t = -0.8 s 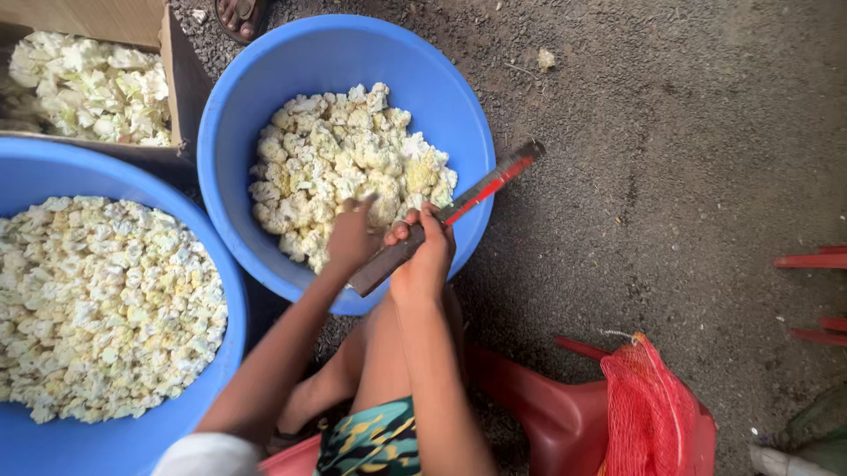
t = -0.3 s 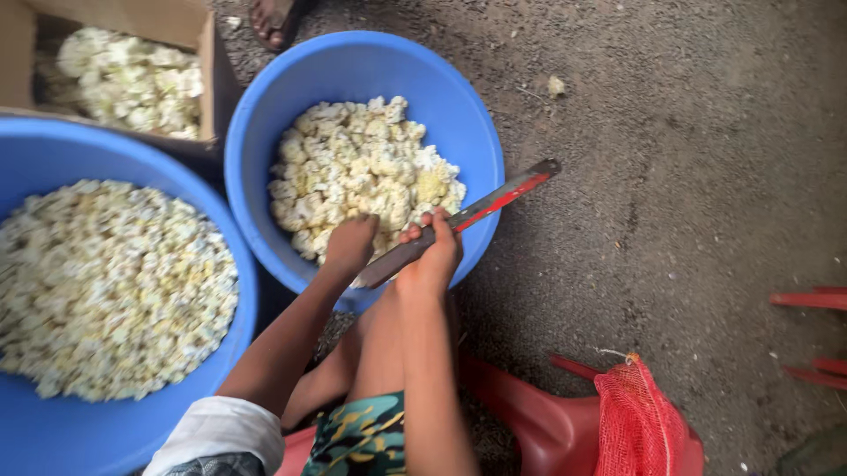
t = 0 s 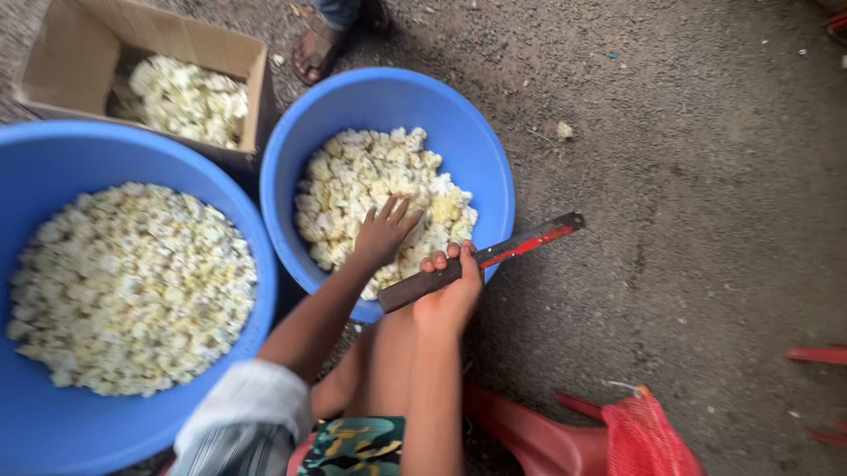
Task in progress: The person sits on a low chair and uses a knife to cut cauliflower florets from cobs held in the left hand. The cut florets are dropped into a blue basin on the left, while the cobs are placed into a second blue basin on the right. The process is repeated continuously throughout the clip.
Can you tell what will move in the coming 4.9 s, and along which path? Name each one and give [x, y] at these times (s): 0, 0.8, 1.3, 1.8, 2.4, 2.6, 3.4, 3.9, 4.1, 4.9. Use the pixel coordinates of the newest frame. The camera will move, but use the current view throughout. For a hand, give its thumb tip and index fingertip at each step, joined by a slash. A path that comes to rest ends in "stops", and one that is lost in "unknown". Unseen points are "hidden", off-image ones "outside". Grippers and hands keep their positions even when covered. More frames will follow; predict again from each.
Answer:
long knife with red-marked blade and dark handle: [482, 260] [485, 266] [404, 201] [355, 225] [347, 225] [333, 226] [425, 252] [327, 217] [333, 216] [335, 218]
large cauliflower chunk: hidden [375, 204] [339, 202] [295, 137] [308, 124] [325, 126] [305, 183] [301, 191] [298, 190] [311, 210]
left hand: [394, 238]/[417, 210] [377, 231]/[370, 186] [342, 212]/[336, 187] [309, 140]/[299, 107] [326, 133]/[303, 80] [348, 147]/[318, 91] [306, 186]/[286, 138] [327, 198]/[302, 177] [331, 199]/[287, 179] [331, 224]/[320, 193]
right hand: [466, 251]/[466, 250] [475, 252]/[474, 251] [367, 225]/[380, 209] [353, 300]/[372, 236] [336, 299]/[362, 243] [317, 305]/[344, 238] [372, 306]/[418, 270] [330, 286]/[341, 226] [335, 277]/[343, 218] [333, 271]/[345, 218]

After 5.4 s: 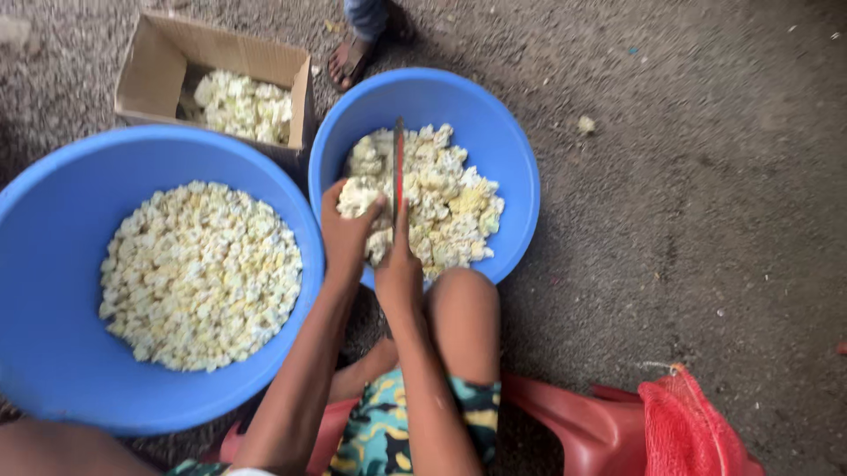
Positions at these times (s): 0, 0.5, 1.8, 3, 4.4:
long knife with red-marked blade and dark handle: [398, 209] [403, 231] [401, 198] [387, 183] [487, 213]
large cauliflower chunk: [359, 200] [368, 203] [376, 202] [389, 194] [382, 221]
left hand: [382, 197]/[350, 179] [373, 208]/[347, 172] [401, 209]/[370, 190] [391, 195]/[395, 179] [369, 221]/[386, 203]
right hand: [385, 251]/[409, 204] [396, 249]/[394, 242] [384, 249]/[396, 244] [379, 245]/[388, 238] [459, 221]/[462, 229]

